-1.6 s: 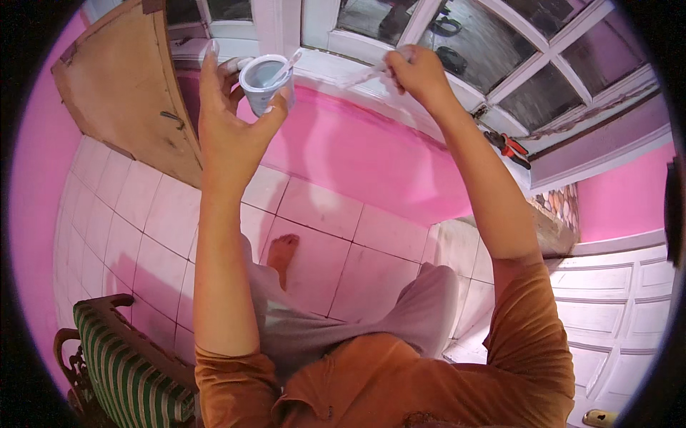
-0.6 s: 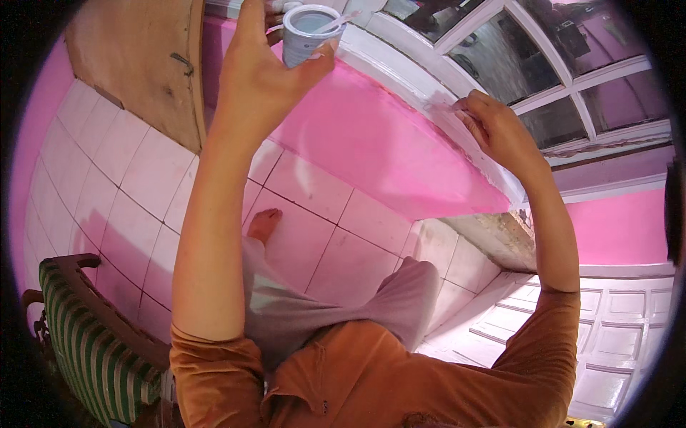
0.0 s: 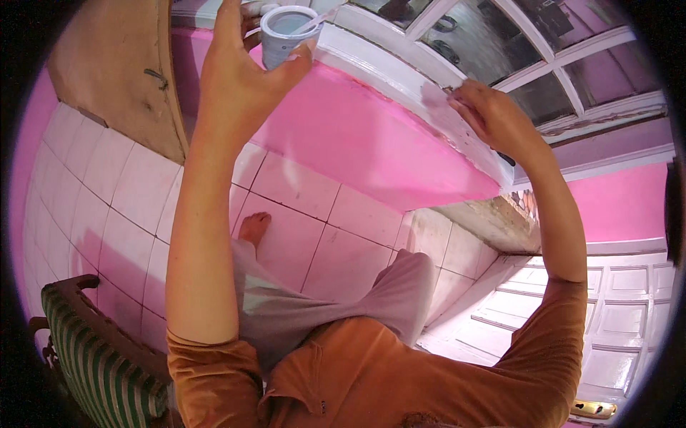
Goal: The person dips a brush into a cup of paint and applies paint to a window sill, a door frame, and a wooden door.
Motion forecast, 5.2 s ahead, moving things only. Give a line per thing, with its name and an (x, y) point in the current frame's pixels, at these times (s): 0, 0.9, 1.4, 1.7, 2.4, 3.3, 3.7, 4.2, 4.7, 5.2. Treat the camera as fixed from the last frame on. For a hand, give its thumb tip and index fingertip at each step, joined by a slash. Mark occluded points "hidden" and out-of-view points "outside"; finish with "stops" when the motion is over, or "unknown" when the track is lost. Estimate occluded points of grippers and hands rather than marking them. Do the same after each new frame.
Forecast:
small plastic paint cup: (289, 35) (232, 37) (224, 33) (233, 37) (263, 33) (258, 44) (230, 51) (227, 47) (232, 50) (241, 50)
paint-covered paintbrush: (452, 98) (351, 45) (324, 31) (351, 51) (440, 92) (326, 10) (347, 21) (313, 24) (311, 15) outside
left hand: (300, 45)/outside (247, 45)/outside (238, 41)/outside (248, 46)/outside (277, 45)/outside (274, 57)/(212, 4) (245, 64)/(181, 16) (243, 60)/(177, 13) (245, 64)/(183, 14) (251, 65)/(193, 8)
right hand: (458, 106)/(460, 101) (360, 49)/(364, 44) (335, 32)/(336, 26) (352, 53)/(353, 44) (445, 98)/(450, 95) outside/(345, 11) (371, 7)/(367, 15) (333, 13)/(330, 14) (326, 25)/(318, 17) outside

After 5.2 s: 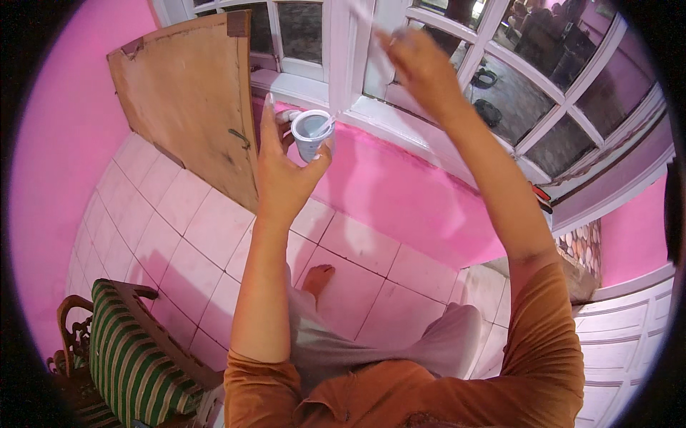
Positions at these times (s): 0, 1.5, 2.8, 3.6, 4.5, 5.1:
small plastic paint cup: (313, 134) (317, 131) (380, 164) (328, 118) hidden hidden
paint-covered paintbrush: (375, 26) (359, 60) (404, 142) (365, 18) hidden hidden
left hand: (321, 145)/(274, 97) (330, 144)/(276, 96) (383, 191)/(366, 105) (350, 177)/(279, 63) unknown
right hand: (392, 53)/(385, 37) (368, 67)/(368, 60) (412, 140)/(413, 132) (370, 20)/(352, 21) unknown

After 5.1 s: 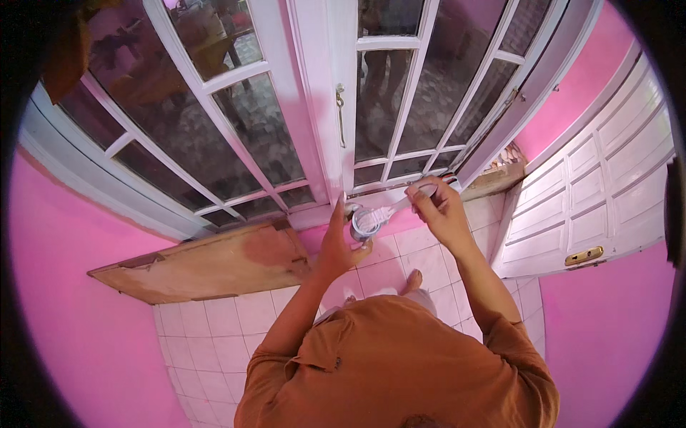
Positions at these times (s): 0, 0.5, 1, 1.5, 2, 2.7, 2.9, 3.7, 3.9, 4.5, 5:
small plastic paint cup: (364, 225) (366, 178) (345, 187) (325, 214) (324, 218) (322, 224) (322, 224) (313, 238) (311, 245) (294, 261) (292, 262)
paint-covered paintbrush: (397, 207) (407, 157) (387, 78) (373, 76) (380, 67) (363, 85) (364, 60) (395, 72) (377, 93) (273, 35) (288, 66)
left hand: (370, 239)/(342, 194) (373, 194)/(334, 148) (353, 200)/(313, 163) (334, 221)/(293, 193) (333, 227)/(293, 199) (334, 232)/(297, 206) (330, 232)/(294, 206) (323, 249)/(282, 223) (321, 256)/(280, 226) (307, 271)/(267, 244) (305, 268)/(266, 243)
right hand: (410, 191)/(408, 193) (431, 140)/(426, 144) (414, 73)/(409, 75) (387, 80)/(385, 70) (387, 75)/(384, 66) (377, 107)/(366, 93) (378, 73)/(371, 60) (416, 81)/(416, 70) (400, 97)/(400, 82) (281, 40)/(277, 32) (296, 86)/(297, 77)

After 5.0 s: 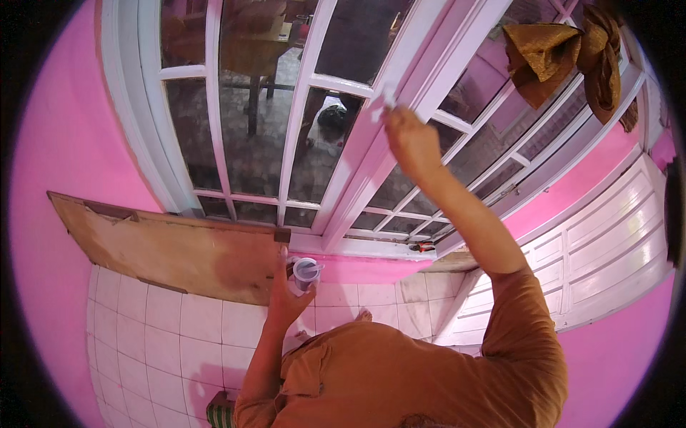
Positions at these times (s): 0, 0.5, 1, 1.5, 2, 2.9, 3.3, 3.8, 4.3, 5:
small plastic paint cup: (304, 274) (304, 275) (301, 270) (316, 275) (361, 289) (450, 308) (469, 307) (491, 281) (498, 253) (493, 240)
paint-covered paintbrush: (390, 105) (440, 17) (369, 132) (404, 219) (438, 288) (502, 315) (513, 316) (537, 294) (529, 258) (515, 238)
left hand: (312, 284)/(285, 248) (311, 287)/(286, 251) (306, 285)/(282, 246) (314, 288)/(298, 247) (361, 304)/(357, 260) (443, 320)/(452, 277) (460, 319)/(473, 278) (482, 294)/(492, 251) (490, 267)/(499, 227) (486, 251)/(494, 215)
right hand: (389, 123)/(391, 117) (443, 23)/(443, 18) (371, 144)/(373, 140) (413, 221)/(411, 205) (457, 293)/(448, 290) (519, 321)/(509, 318) (528, 319)/(519, 318) (551, 300)/(544, 296) (532, 261)/(532, 258) (516, 238)/(514, 236)

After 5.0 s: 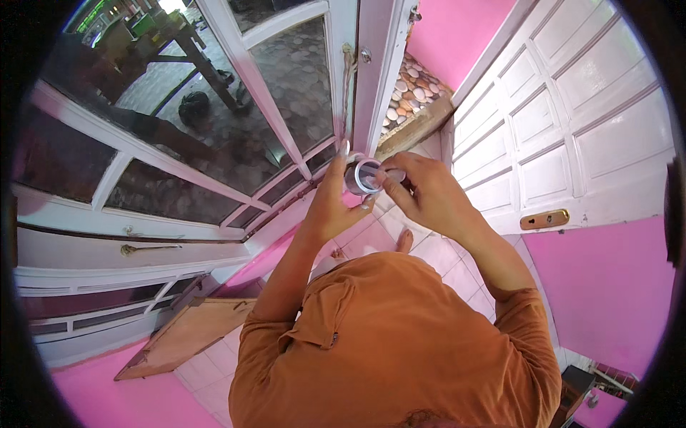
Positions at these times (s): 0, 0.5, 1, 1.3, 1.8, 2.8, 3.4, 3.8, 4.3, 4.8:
small plastic paint cup: (364, 178) (372, 140) (372, 71) (373, 13) outside (340, 131) (335, 156) (333, 159) (327, 164) (333, 168)
paint-covered paintbrush: (387, 177) (421, 118) (433, 50) outside outside hidden hidden hidden outside outside
left hand: (365, 199)/(337, 139) (377, 159)/(339, 101) (379, 90)/(331, 27) (389, 27)/outside outside (348, 150)/(299, 94) (344, 172)/(298, 120) (343, 175)/(297, 123) (338, 182)/(296, 128) (343, 182)/(302, 133)
right hand: (384, 181)/(386, 170) (447, 100)/(438, 105) (475, 39)/(461, 45) outside outside unknown

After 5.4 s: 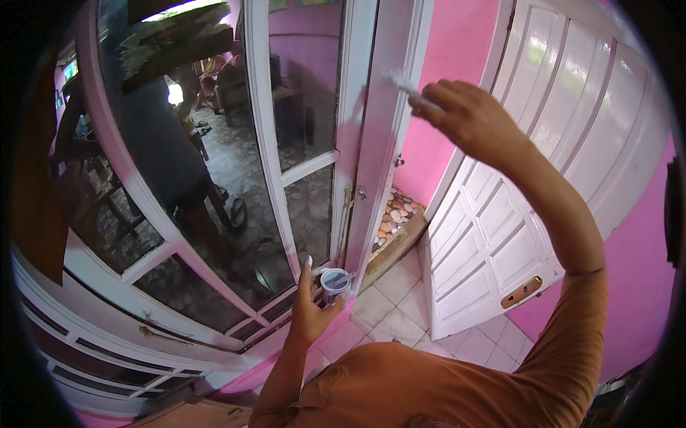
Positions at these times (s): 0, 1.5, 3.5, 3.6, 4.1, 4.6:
paint-covered paintbrush: (413, 93) (376, 169) outside outside (418, 11) (413, 83)
right hand: (430, 116)/(417, 104) (377, 180)/(379, 174) outside outside (429, 3)/(430, 2) (428, 111)/(419, 94)

